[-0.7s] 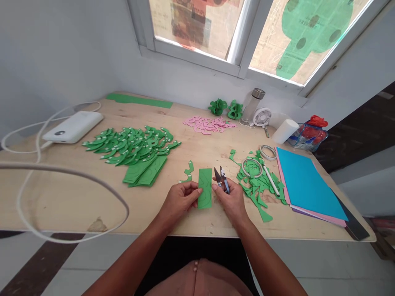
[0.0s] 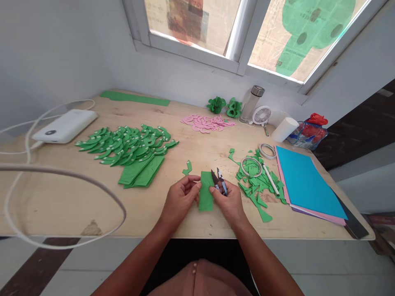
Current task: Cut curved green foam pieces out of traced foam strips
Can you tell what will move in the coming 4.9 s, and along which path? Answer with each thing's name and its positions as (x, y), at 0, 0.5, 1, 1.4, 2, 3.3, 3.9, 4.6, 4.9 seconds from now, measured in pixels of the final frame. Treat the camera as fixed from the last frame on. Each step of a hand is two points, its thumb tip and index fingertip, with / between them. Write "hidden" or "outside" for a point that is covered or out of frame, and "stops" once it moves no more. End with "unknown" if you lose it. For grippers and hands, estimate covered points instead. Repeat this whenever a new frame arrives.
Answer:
traced green foam strip: (207, 191) (208, 192) (207, 202) (207, 202) (207, 198) (206, 198) stops
blue-handled thread snips: (220, 183) (220, 184) (219, 185) (219, 186) (218, 186) (215, 188) stops
left hand: (203, 184)/(202, 182) (203, 179)/(201, 168) (212, 176)/(221, 174) (213, 174)/(219, 177) (211, 175)/(214, 175) (208, 175)/(213, 175) (208, 176)/(211, 180) (207, 176)/(211, 181) (205, 176)/(208, 183)

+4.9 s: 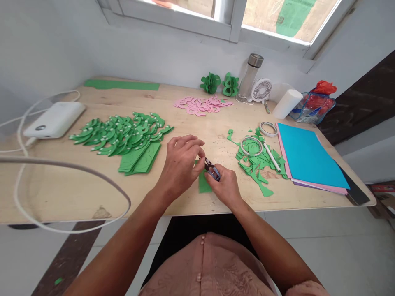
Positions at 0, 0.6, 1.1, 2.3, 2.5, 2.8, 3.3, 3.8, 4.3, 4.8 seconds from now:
traced green foam strip: (204, 181) (203, 180) (203, 177) (204, 175) (203, 175) (203, 175) (201, 176) (202, 178) (199, 187) (197, 192)
blue-handled thread snips: (212, 170) (210, 171) (212, 168) (215, 166) (215, 165) (214, 165) (214, 166) (215, 164) (213, 161) (214, 165)
left hand: (201, 156)/(205, 163) (196, 160)/(198, 164) (195, 162)/(195, 165) (197, 164)/(197, 166) (196, 164)/(196, 165) (196, 163)/(196, 164) (196, 163)/(196, 164) (193, 165)/(195, 166) (195, 169)/(198, 171) (194, 173)/(199, 174)
right hand: (207, 173)/(212, 180) (207, 174)/(210, 181) (207, 174)/(213, 179) (207, 173)/(214, 177) (207, 173)/(214, 177) (207, 173)/(214, 176) (206, 174)/(212, 178) (204, 171)/(212, 178) (200, 167)/(213, 176) (202, 171)/(211, 179)

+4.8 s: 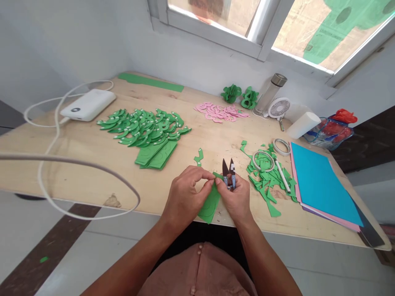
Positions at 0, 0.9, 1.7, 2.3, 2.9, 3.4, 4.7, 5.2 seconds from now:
traced green foam strip: (210, 200) (207, 200) (207, 200) (206, 201) (206, 201) (205, 201) stops
blue-handled thread snips: (230, 175) (228, 177) (226, 177) (225, 179) (225, 178) stops
left hand: (211, 180)/(215, 181) (210, 182)/(210, 184) (210, 183)/(208, 184) (207, 182)/(209, 185) (207, 182)/(209, 182) (205, 181)/(208, 184) (203, 182)/(205, 186) (204, 184)/(204, 186)
right hand: (217, 179)/(224, 188) (215, 181)/(223, 193) (214, 181)/(221, 193) (213, 182)/(220, 195) (213, 182)/(221, 194) (212, 182)/(220, 194) stops

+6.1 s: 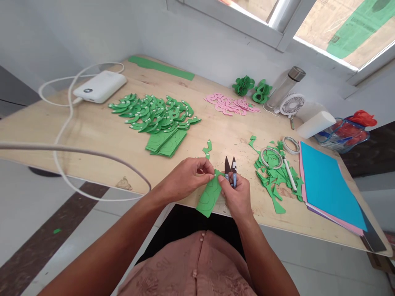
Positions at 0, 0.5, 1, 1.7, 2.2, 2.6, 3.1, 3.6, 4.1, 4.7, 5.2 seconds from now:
traced green foam strip: (210, 194) (209, 196) (209, 200) (208, 200) stops
right hand: (218, 176)/(227, 189) (216, 177)/(224, 187) (217, 178)/(222, 186) (216, 179)/(221, 187) (216, 180)/(220, 187) (216, 180)/(219, 187) (215, 180)/(219, 188) (214, 180)/(221, 191) (214, 181)/(216, 185) stops

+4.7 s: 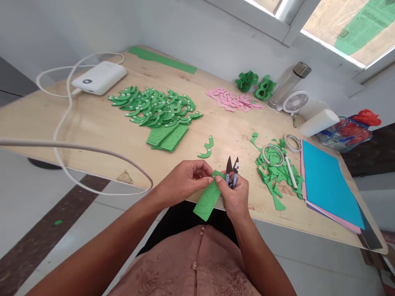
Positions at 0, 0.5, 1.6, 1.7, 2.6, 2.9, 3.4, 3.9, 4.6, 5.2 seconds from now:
traced green foam strip: (208, 197) (207, 195) (210, 191) (210, 190) (213, 178) (213, 176) (214, 175) (216, 174) (218, 171) (217, 164)
left hand: (214, 179)/(212, 179) (216, 176)/(211, 179) (220, 170)/(215, 174) (220, 170)/(217, 174) (216, 171)/(212, 163) (212, 172)/(207, 162) (212, 169)/(207, 160) (214, 169)/(216, 168) (215, 166)/(220, 164) (218, 169)/(223, 168)
right hand: (215, 177)/(217, 182) (216, 176)/(219, 183) (219, 174)/(227, 184) (220, 173)/(229, 184) (230, 173)/(225, 176) (229, 174)/(225, 179) (226, 176)/(222, 181) (228, 174)/(225, 183) (227, 180)/(224, 187) (228, 181)/(231, 192)

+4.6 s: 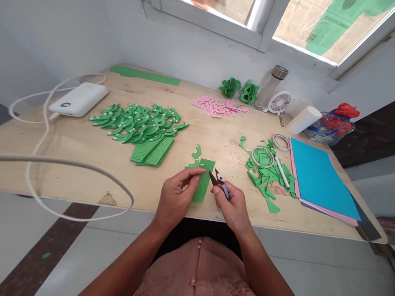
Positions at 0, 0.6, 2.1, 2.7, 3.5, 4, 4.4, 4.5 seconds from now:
blue-handled thread snips: (219, 183) (221, 184) (220, 182) (219, 182) (218, 183) (218, 182) (232, 178) (232, 179)
left hand: (200, 176)/(206, 174) (202, 179)/(207, 177) (211, 180)/(214, 177) (211, 179)/(215, 178) (211, 178)/(213, 180) (208, 178)/(210, 182) (211, 181)/(210, 183) (212, 181)/(211, 183)
right hand: (215, 188)/(213, 196) (216, 189)/(220, 201) (214, 184)/(214, 194) (215, 185)/(214, 196) (214, 185)/(213, 196) (214, 185)/(213, 195) (220, 184)/(218, 183) (220, 185)/(218, 184)

